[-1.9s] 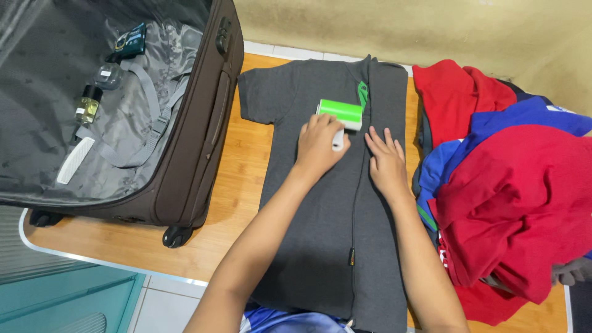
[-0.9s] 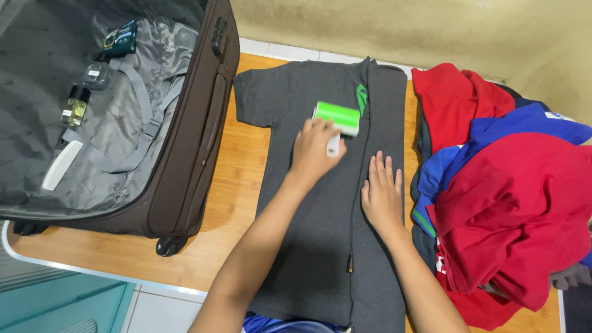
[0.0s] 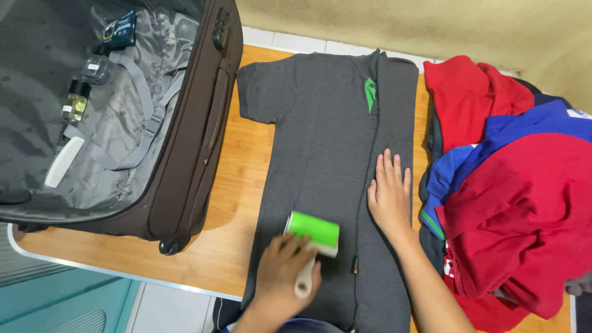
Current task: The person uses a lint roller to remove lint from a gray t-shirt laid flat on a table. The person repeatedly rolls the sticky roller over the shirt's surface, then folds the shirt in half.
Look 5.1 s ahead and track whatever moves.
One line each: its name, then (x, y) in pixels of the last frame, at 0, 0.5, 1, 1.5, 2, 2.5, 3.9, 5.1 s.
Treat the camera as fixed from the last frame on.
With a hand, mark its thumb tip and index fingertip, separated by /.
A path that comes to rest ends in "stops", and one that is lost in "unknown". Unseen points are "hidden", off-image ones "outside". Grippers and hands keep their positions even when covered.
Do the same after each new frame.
green and white lint roller: (311, 240) (345, 100) (307, 219) (310, 130) (303, 134) (286, 222) (291, 175) (292, 205)
left hand: (318, 268)/(314, 250) (354, 111)/(347, 106) (310, 247)/(307, 229) (319, 149)/(313, 139) (310, 157)/(305, 145) (290, 248)/(289, 230) (293, 200)/(291, 185) (295, 233)/(294, 215)

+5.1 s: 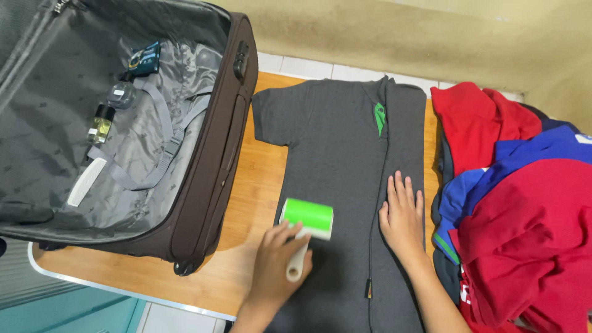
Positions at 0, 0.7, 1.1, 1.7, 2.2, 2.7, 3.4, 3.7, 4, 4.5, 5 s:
green and white lint roller: (305, 227) (317, 159) (298, 275) (304, 198) (302, 201) (298, 250) (304, 210) (297, 312) (314, 250) (327, 172) (320, 305)
left hand: (309, 255)/(307, 237) (325, 177)/(321, 165) (301, 306)/(298, 286) (312, 218)/(304, 206) (311, 225)/(305, 210) (304, 282)/(301, 262) (313, 237)/(307, 220) outside/(305, 323) (320, 278)/(317, 261) (337, 194)/(333, 181) outside/(326, 317)
right hand: (385, 206)/(392, 178) (386, 203)/(392, 176) (386, 201)/(392, 174) (386, 201)/(392, 175) (386, 200)/(392, 174) (349, 161)/(357, 137) (385, 140)/(391, 123) (383, 207)/(387, 183) (378, 209)/(380, 186) (379, 212)/(386, 185) (382, 210)/(390, 183)

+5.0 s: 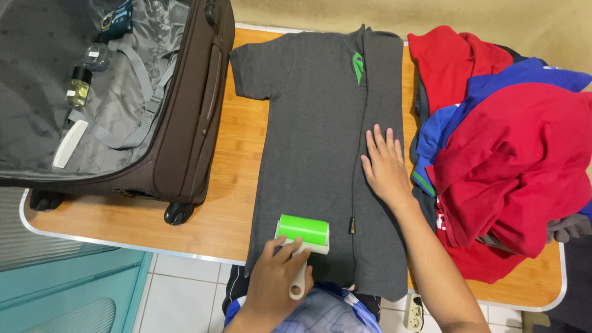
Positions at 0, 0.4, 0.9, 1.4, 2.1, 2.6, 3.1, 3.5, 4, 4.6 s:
green and white lint roller: (302, 240) (325, 128) (330, 139) (321, 238) (342, 153) (330, 223) (345, 85) (320, 174) (292, 189) (293, 123)
left hand: (310, 270)/(308, 250) (333, 148)/(330, 136) (338, 163)/(336, 149) (328, 266)/(325, 248) (351, 177)/(348, 163) (331, 251)/(331, 233) (353, 100)/(348, 94) (323, 201)/(322, 185) (299, 212)/(296, 197) (300, 143)/(297, 131)

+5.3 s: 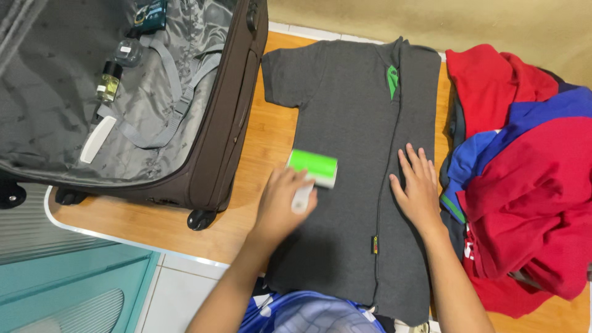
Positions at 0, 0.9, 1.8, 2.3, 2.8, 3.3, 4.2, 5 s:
green and white lint roller: (311, 173) (307, 215) (320, 137) (322, 141) (335, 49) (328, 158) (358, 59) (342, 179)
left hand: (313, 195)/(311, 182) (311, 242)/(310, 225) (326, 159)/(325, 145) (327, 161)/(325, 149) (341, 63)/(339, 55) (333, 183)/(333, 168) (364, 73)/(360, 65) (347, 203)/(347, 187)
right hand: (392, 177)/(401, 152) (390, 176)/(399, 150) (360, 169)/(366, 142) (358, 171)/(364, 142) (357, 170)/(364, 142) (365, 168)/(367, 146) (377, 159)/(381, 134) (390, 137)/(393, 119)

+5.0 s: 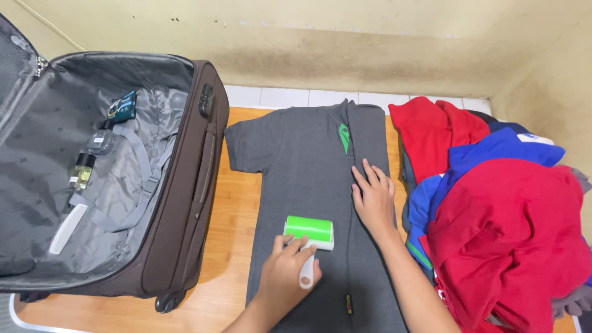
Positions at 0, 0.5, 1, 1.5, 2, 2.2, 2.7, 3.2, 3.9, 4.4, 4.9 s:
green and white lint roller: (308, 239) (319, 133) (325, 152) (331, 226) (341, 142) (339, 145) (331, 210) (336, 143) (332, 215) outside (314, 223)
left hand: (316, 264)/(314, 247) (329, 145)/(324, 140) (334, 172)/(330, 160) (335, 252)/(334, 235) (348, 158)/(344, 149) (347, 162)/(343, 150) (336, 234)/(334, 217) (343, 159)/(339, 150) (340, 244)/(339, 226) outside (322, 243)/(319, 231)
right hand: (355, 187)/(355, 169) (358, 184)/(358, 166) (359, 185)/(358, 166) (359, 186)/(359, 166) (358, 186)/(363, 164) (357, 186)/(362, 164) (358, 185)/(361, 164) (358, 184)/(362, 163) (362, 180)/(363, 160) (360, 176)/(363, 157) (362, 176)/(364, 156)

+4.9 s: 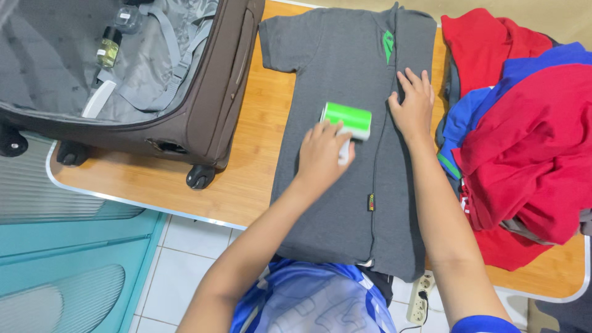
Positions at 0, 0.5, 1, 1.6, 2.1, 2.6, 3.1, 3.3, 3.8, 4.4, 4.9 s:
green and white lint roller: (346, 126) (307, 217) (305, 139) (300, 139) (303, 144) (327, 42) (317, 69) (309, 83) (305, 9) (292, 73) (287, 17)
left hand: (352, 145)/(349, 135) (309, 247)/(310, 228) (314, 159)/(308, 147) (303, 165)/(301, 148) (308, 170)/(308, 153) (335, 62)/(331, 51) (324, 90)/(319, 78) (317, 102)/(312, 91) (315, 26)/(310, 17) (300, 91)/(297, 80) (298, 33)/(293, 25)

